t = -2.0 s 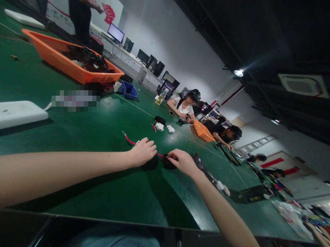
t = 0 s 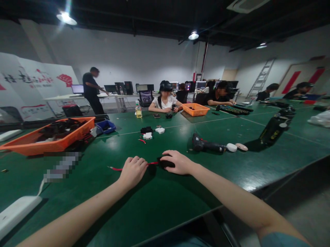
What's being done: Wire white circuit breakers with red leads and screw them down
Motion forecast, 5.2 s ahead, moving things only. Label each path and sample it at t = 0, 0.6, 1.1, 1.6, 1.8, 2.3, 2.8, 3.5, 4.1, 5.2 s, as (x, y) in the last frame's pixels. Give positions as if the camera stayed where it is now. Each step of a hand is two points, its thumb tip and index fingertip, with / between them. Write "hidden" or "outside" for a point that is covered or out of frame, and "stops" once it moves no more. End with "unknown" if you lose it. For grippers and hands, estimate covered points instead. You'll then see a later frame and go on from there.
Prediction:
right hand: (167, 169)/(161, 161) (167, 169)/(162, 162) (167, 169)/(162, 162) (167, 170)/(161, 162) (167, 170)/(161, 163) (167, 172)/(161, 164) (166, 171)/(161, 164) (166, 171)/(159, 161) (168, 159)/(163, 151) (198, 149)/(205, 146)

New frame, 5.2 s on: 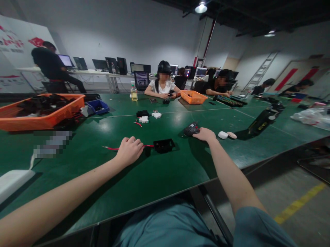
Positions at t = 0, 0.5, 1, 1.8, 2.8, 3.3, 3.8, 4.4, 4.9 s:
black and red cordless drill: (198, 132) (194, 127) (191, 128) (180, 131) stops
right hand: (192, 135)/(199, 133) (189, 124)/(190, 128) unknown

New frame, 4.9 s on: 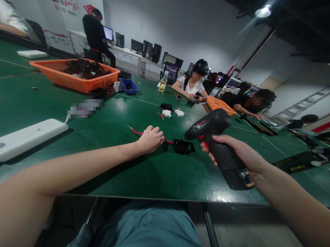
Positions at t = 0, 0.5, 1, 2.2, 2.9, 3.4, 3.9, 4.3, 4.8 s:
black and red cordless drill: (220, 143) (219, 143) (218, 144) (218, 145) (217, 145) (220, 146) (233, 144) (224, 144) (221, 149)
right hand: (210, 137)/(203, 141) (209, 137)/(203, 142) (207, 136)/(203, 143) (207, 137)/(203, 146) (206, 138)/(202, 146) (208, 140)/(204, 146) (222, 137)/(213, 142) (216, 142)/(220, 145) (214, 149)/(221, 152)

